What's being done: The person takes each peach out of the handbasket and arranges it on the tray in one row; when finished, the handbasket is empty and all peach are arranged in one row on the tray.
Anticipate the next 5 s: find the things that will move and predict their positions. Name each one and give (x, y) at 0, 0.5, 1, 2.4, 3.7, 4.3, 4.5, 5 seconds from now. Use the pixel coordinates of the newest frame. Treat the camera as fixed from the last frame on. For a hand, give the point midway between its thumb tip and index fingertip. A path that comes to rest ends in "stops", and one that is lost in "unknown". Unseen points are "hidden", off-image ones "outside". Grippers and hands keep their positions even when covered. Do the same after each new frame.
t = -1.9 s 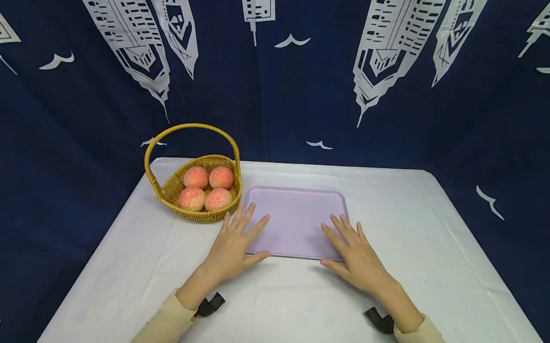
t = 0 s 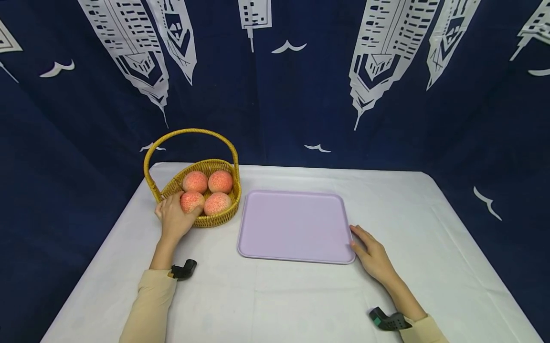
pink and yellow peach: (192, 203) (192, 202) (187, 198) (303, 205) (338, 217) stops
left hand: (198, 199) (198, 199) (193, 194) (309, 201) (346, 214) (308, 211) (272, 198) (217, 183)

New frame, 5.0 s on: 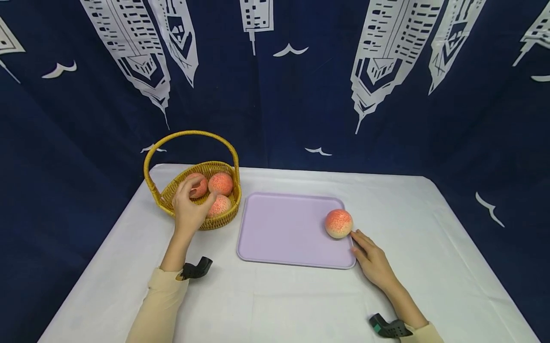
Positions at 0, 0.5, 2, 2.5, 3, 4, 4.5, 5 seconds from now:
pink and yellow peach: (218, 206) (218, 206) (214, 202) (207, 195) (219, 194) (294, 209) (308, 217) (310, 220)
left hand: (217, 186) (216, 194) (221, 197) (214, 189) (227, 190) (303, 205) (316, 213) (319, 215)

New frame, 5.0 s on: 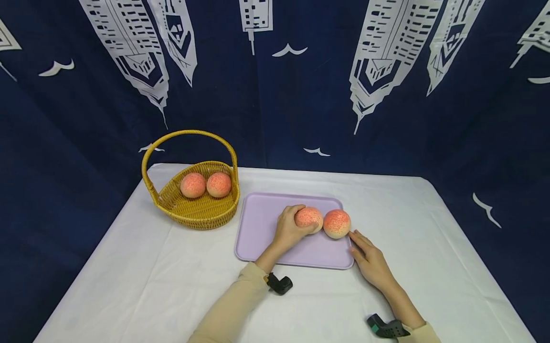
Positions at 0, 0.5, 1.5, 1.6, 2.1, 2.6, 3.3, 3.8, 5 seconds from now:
pink and yellow peach: (193, 185) (193, 185) (193, 185) (193, 185) (194, 185) (193, 184) (197, 181) (214, 185) (272, 209)
left hand: (317, 215) (316, 214) (200, 173) (198, 174) (200, 181) (199, 181) (204, 178) (220, 181) (278, 207)

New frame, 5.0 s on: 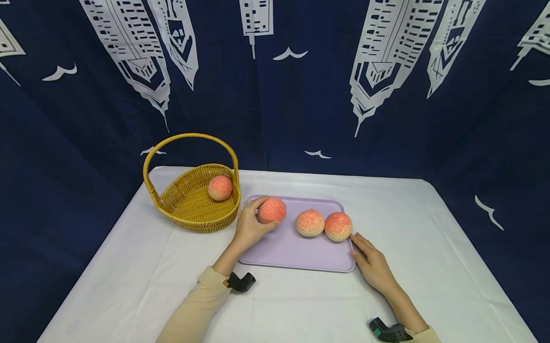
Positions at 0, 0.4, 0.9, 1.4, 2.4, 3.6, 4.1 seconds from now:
pink and yellow peach: (272, 212) (276, 218) (281, 220) stops
left hand: (279, 210) (284, 216) (288, 218) (287, 219) (223, 180) (230, 184) unknown

